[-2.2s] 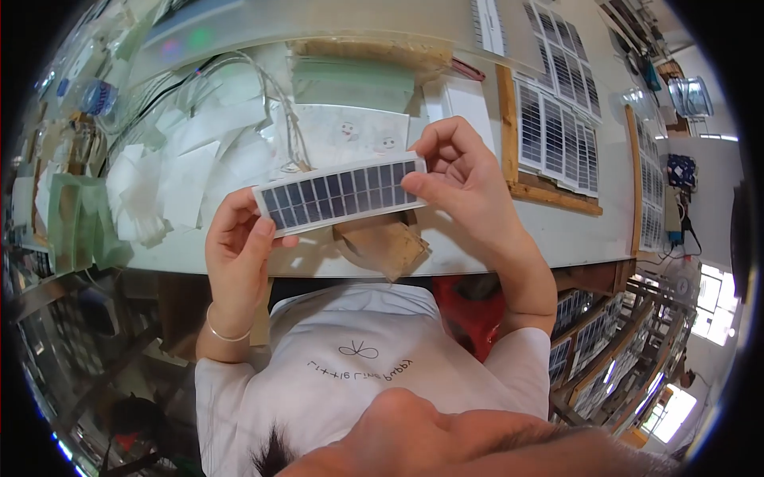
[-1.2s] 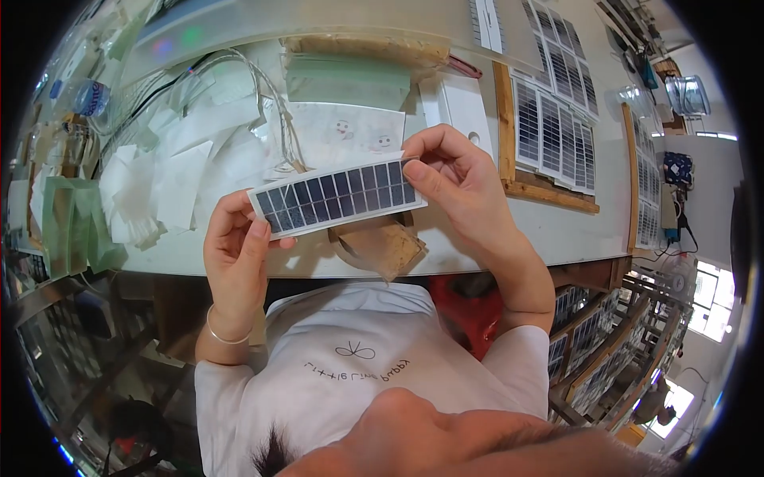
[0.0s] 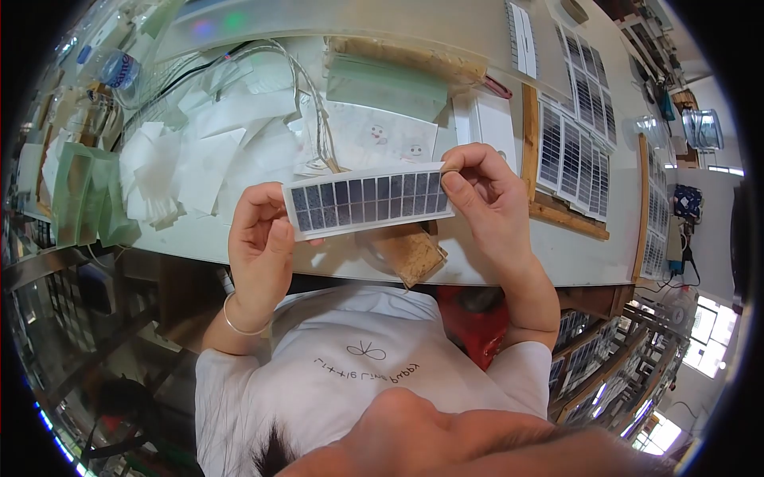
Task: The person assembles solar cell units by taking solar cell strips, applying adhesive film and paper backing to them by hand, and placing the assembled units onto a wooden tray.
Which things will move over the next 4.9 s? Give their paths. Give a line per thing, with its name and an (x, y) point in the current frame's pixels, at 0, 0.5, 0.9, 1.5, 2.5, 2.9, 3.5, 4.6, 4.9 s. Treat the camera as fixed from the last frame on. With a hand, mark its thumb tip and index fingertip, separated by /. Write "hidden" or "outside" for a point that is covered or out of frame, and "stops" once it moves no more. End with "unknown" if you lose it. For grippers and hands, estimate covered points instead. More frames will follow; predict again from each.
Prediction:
left hand: (287, 222)/(292, 199) (285, 214)/(277, 190) (283, 217)/(283, 198) (284, 216)/(294, 198) (290, 216)/(299, 198) (289, 214)/(302, 197) (293, 214)/(302, 202) (296, 216)/(258, 177) (293, 216)/(258, 179)

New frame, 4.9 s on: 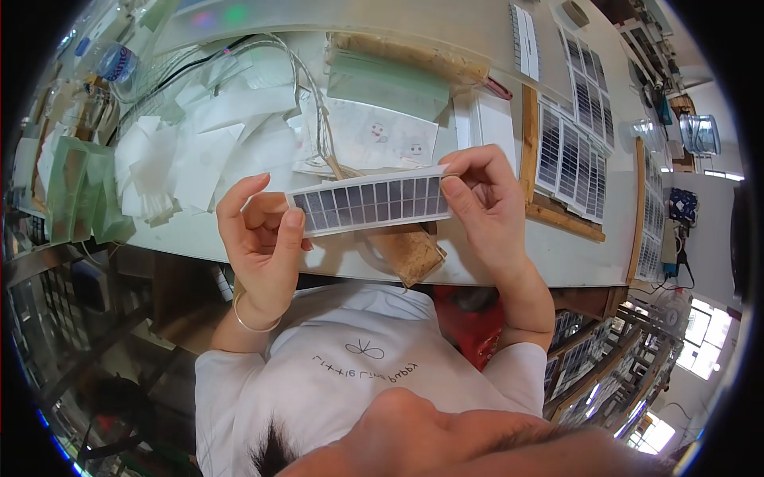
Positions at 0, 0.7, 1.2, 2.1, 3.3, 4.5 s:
white-backed solar cell unit: (371, 203) (401, 230) (389, 237) (394, 254) (609, 197) hidden
left hand: (293, 215)/(258, 176) (319, 230)/(307, 194) (320, 240)/(314, 206) (336, 259)/(346, 259) (291, 226)/(268, 185) (76, 66)/(59, 77)
right hand: (441, 189)/(448, 168) (454, 222)/(459, 196) (435, 228)/(441, 209) (445, 248)/(443, 240) (608, 213)/(607, 206) (527, 131)/(529, 123)

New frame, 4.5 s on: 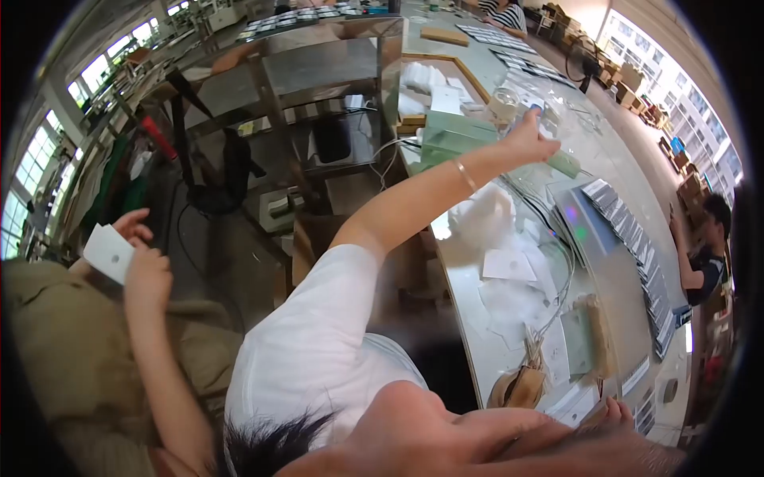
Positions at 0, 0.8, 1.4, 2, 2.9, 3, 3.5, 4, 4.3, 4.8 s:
translucent adhesive film strip: hidden hidden (533, 262) (579, 240) (541, 335) (544, 342) (540, 357) (537, 385) (539, 385) (535, 394)
left hand: (558, 146)/(537, 115) (514, 298)/(531, 290) (535, 243)/(538, 239) (578, 237)/(585, 237) (540, 324)/(548, 313) (540, 336)/(548, 324) (538, 350)/(538, 340) (543, 327)/(565, 322) (499, 387)/(519, 394) (492, 402)/(513, 407)
right hand: (606, 404)/(611, 399) (584, 391)/(589, 382) (566, 372)/(576, 356) (574, 358)/(589, 348) (553, 381)/(578, 364) (545, 380)/(571, 363) (534, 358)/(549, 350) (548, 392)/(553, 386) (551, 387)/(556, 381) (552, 390)/(557, 388)

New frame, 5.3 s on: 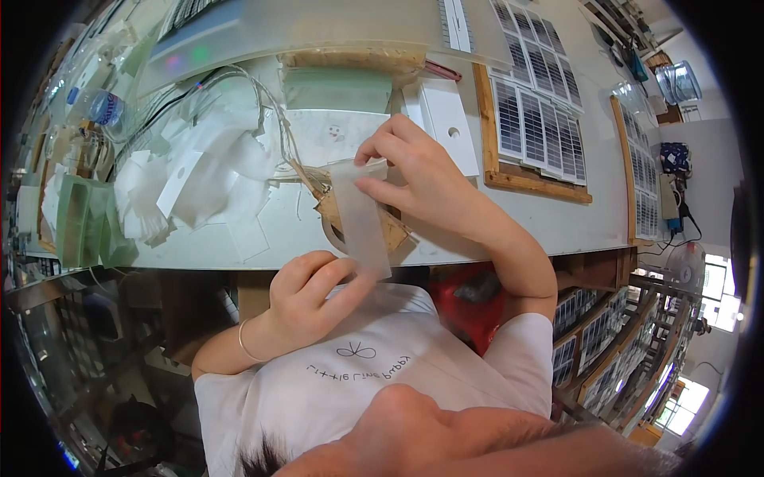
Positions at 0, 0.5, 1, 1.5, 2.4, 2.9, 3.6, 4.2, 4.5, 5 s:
solar cell strip: hidden hidden (452, 15) (458, 19) (360, 218) (358, 209) stops
left hand: (351, 284)/(366, 274) (348, 284)/(353, 275) (355, 281)/(355, 275) (339, 282)/(343, 278) (341, 295)/(357, 298) (350, 284)/(350, 280) (355, 273)/(359, 275) (350, 271)/(364, 267) stops
right hand: (368, 175)/(370, 165) (367, 162)/(369, 157) (398, 119)/(400, 97) (446, 2)/outside (344, 179)/(342, 158) (343, 168)/(344, 151) (354, 169)/(355, 149) (362, 171)/(366, 158) (364, 170)/(368, 157) (417, 117)/(421, 104)

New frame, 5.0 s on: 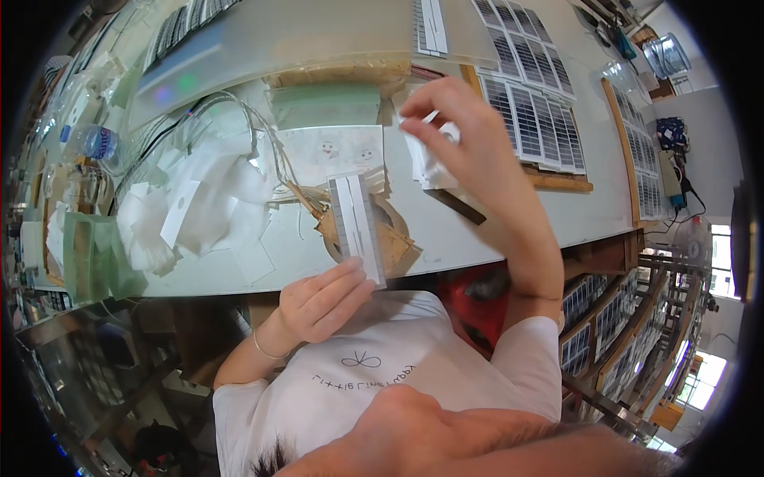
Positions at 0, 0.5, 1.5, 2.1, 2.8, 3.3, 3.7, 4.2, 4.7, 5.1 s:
solar cell strip: (356, 230) (355, 230) (361, 245) (262, 270) (143, 301) (243, 292) (200, 87) (253, 270) (259, 277) (251, 303)
white backing card with hole: (442, 149) (444, 139) (360, 239) (355, 232) hidden hidden hidden hidden hidden hidden
left hand: (361, 288)/(367, 283) (359, 287)/(368, 283) (354, 289)/(359, 287) (351, 283)/(355, 287) (135, 313)/(141, 309) (228, 315)/(218, 286) (161, 137)/(168, 111) (217, 291)/(210, 266) (228, 306)/(228, 288) (228, 322)/(226, 302)
right hand: (407, 129)/(410, 115) (429, 106)/(423, 83) (362, 194)/(351, 189) (376, 191)/(353, 192) (210, 255)/(185, 239) (349, 231)/(320, 201) (269, 47)/(257, 10) (359, 199)/(332, 146) (360, 207)/(373, 162) (364, 242)/(369, 210)

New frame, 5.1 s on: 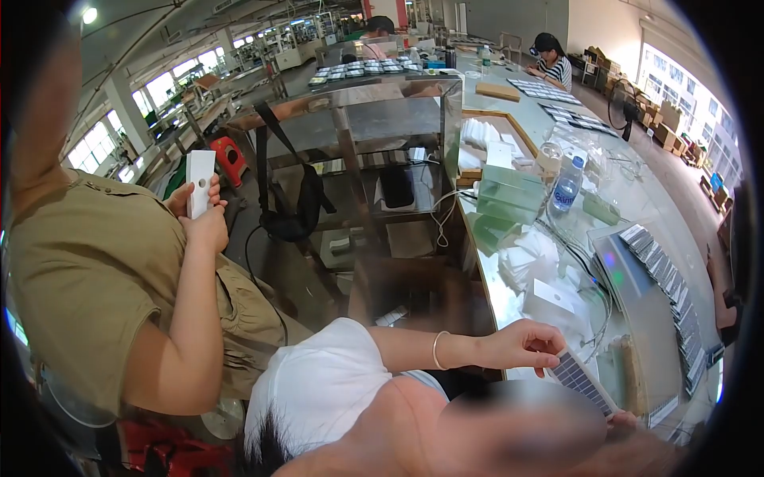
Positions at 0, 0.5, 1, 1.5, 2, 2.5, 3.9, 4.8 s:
solar cell strip: (581, 382) (578, 386) (582, 382) (582, 382) (582, 382) (575, 403) (554, 428) (549, 431)
left hand: (555, 364)/(559, 361) (550, 358)/(554, 352) (557, 352)/(563, 350) (556, 352)/(561, 350) (556, 354)/(561, 352) (556, 375)/(565, 367) (539, 402)/(542, 407) (538, 406)/(539, 411)
right hand: (588, 427)/(610, 422) (596, 416)/(608, 411) (602, 413)/(610, 406) (601, 411)/(608, 405) (600, 411)/(613, 403) (592, 430)/(600, 423) (558, 457)/(562, 447) (557, 457)/(557, 450)

